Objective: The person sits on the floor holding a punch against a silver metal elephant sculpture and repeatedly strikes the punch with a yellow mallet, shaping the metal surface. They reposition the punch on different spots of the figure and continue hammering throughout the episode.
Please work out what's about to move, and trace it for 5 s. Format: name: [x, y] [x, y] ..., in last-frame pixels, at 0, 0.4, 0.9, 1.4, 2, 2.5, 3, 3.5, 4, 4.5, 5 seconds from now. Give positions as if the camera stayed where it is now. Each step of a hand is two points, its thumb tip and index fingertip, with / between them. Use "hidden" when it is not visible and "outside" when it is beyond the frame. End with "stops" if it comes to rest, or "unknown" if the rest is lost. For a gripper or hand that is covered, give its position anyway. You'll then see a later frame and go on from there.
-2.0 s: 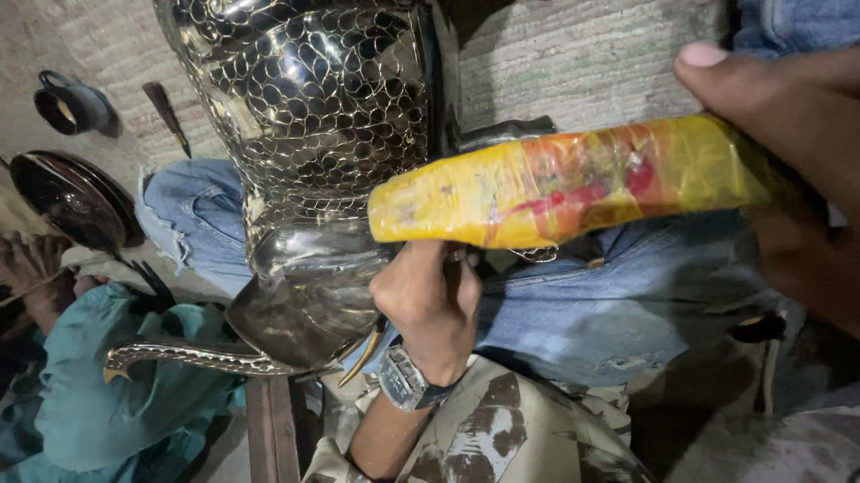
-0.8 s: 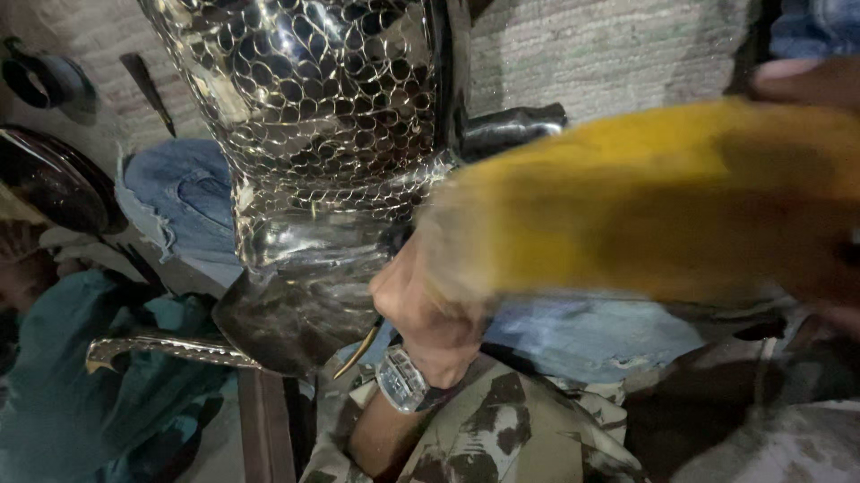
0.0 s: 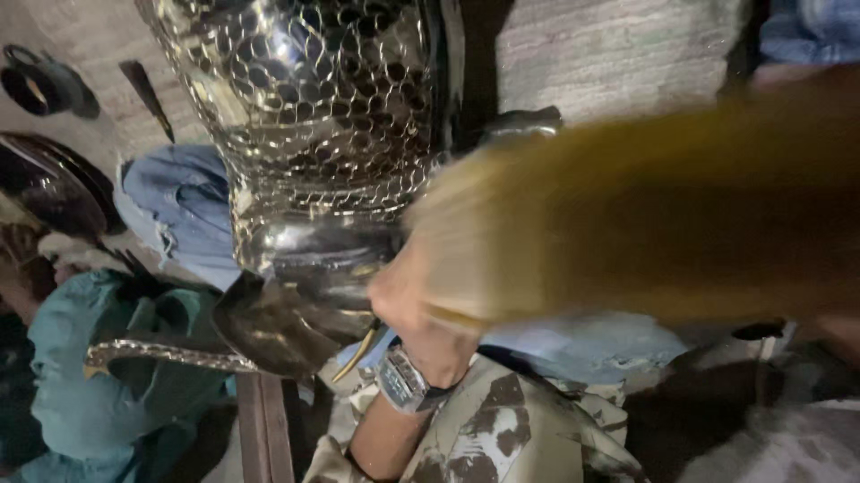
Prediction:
yellow tape-wrapped mallet: [638, 221] [601, 209] [617, 221] [644, 253] [610, 199] [605, 217] [604, 211] [606, 211] [620, 217] [630, 224] [649, 244]
left hand: [462, 253]/[448, 222] [494, 263]/[464, 242] [472, 265]/[457, 237] [462, 248]/[455, 219] [454, 247]/[455, 210] [454, 241]/[458, 208] [459, 245]/[461, 218] [474, 243]/[462, 214] [471, 238]/[466, 209] [485, 238]/[467, 214] [455, 237]/[466, 210]
right hand: [743, 203]/[721, 121] [744, 213]/[720, 132] [748, 219]/[726, 135] [751, 216]/[726, 129] [753, 219]/[730, 128] [753, 228]/[732, 139] [754, 233]/[730, 143] [757, 241]/[732, 151] [757, 229]/[735, 135] [739, 213]/[727, 139] [728, 227]/[708, 173]

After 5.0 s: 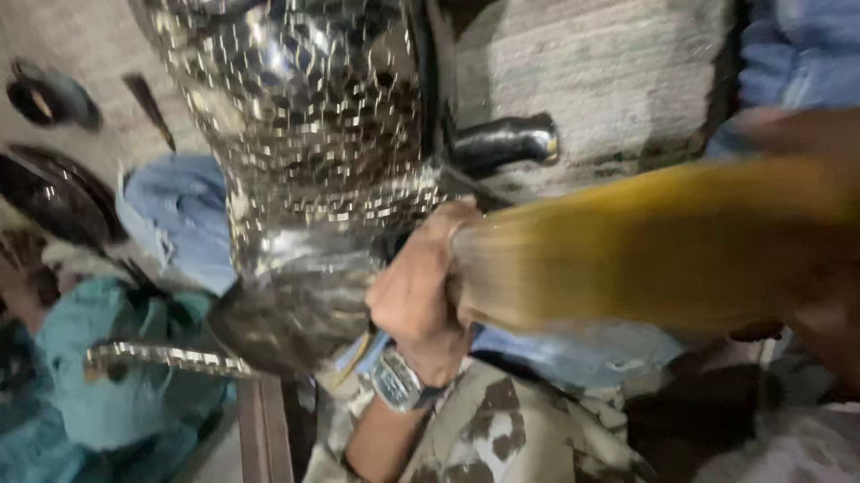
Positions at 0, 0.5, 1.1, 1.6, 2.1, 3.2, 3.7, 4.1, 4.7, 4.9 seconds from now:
yellow tape-wrapped mallet: [645, 248] [616, 232] [675, 171] [743, 89] [601, 143] [578, 195] [582, 221] [557, 212] [577, 217] [579, 192]
dark metal punch: hidden hidden [429, 276] [434, 214] [433, 216] [432, 260] [428, 293] [428, 277] stops
left hand: [451, 243]/[461, 217] [473, 249]/[460, 216] [440, 251]/[438, 225] [432, 238]/[442, 180] [427, 234]/[436, 182] [441, 247]/[438, 217] [435, 267]/[437, 224] [437, 263]/[438, 230] [447, 273]/[442, 267] [437, 260]/[433, 231]
right hand: [722, 230]/[702, 178] [719, 238]/[707, 181] [709, 228]/[713, 172] [686, 216]/[714, 137] [746, 178]/[703, 69] [700, 197]/[658, 129] [697, 199]/[654, 135] [683, 201]/[649, 136] [720, 202]/[646, 130] [718, 194]/[660, 120]

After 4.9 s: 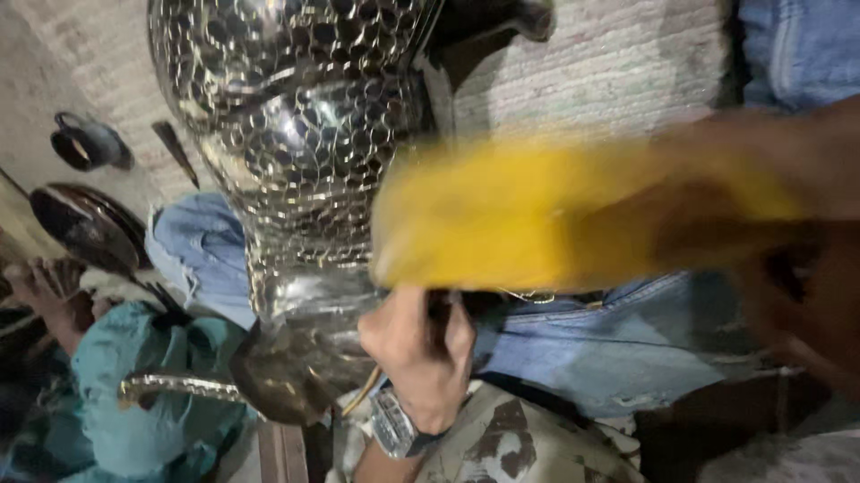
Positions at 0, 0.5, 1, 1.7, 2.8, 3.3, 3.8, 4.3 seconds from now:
yellow tape-wrapped mallet: [585, 217] [597, 224] [616, 210] [601, 215] [612, 221] [582, 248] [593, 255] [762, 131]
dark metal punch: [437, 306] [439, 308] [441, 311] [442, 308] [443, 319] [445, 301] [443, 324] [440, 348]
left hand: [446, 284]/[441, 257] [450, 292]/[444, 270] [441, 295]/[439, 248] [443, 288]/[442, 259] [453, 292]/[441, 272] [468, 297]/[444, 262] [458, 293]/[440, 259] [461, 320]/[451, 284]
right hand: [725, 220]/[663, 149] [715, 212]/[660, 157] [725, 217]/[678, 154] [717, 216]/[668, 152] [745, 232]/[682, 165] [744, 251]/[692, 171] [694, 245]/[681, 177] [702, 251]/[717, 197]

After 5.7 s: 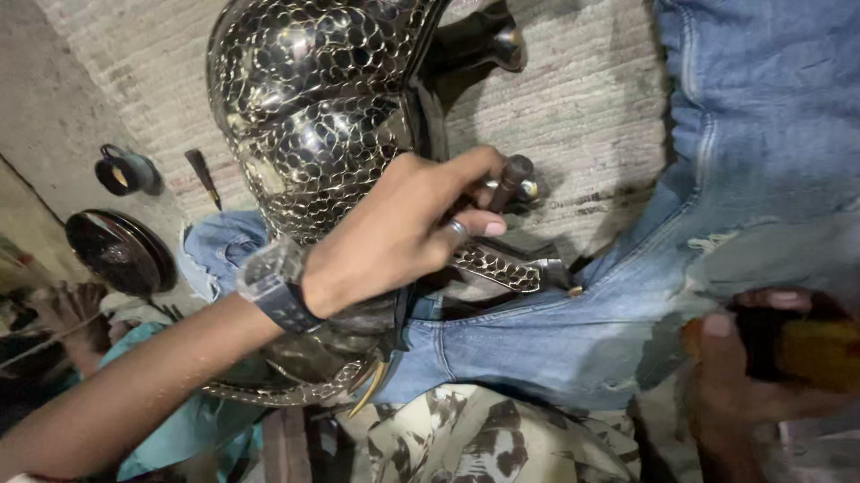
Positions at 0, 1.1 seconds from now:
yellow tape-wrapped mallet: [800, 349] [594, 193]
dark metal punch: [507, 188] [517, 222]
left hand: [492, 220]/[496, 194] [458, 246]/[503, 218]
right hand: [714, 319]/[833, 311] [599, 324]/[658, 230]

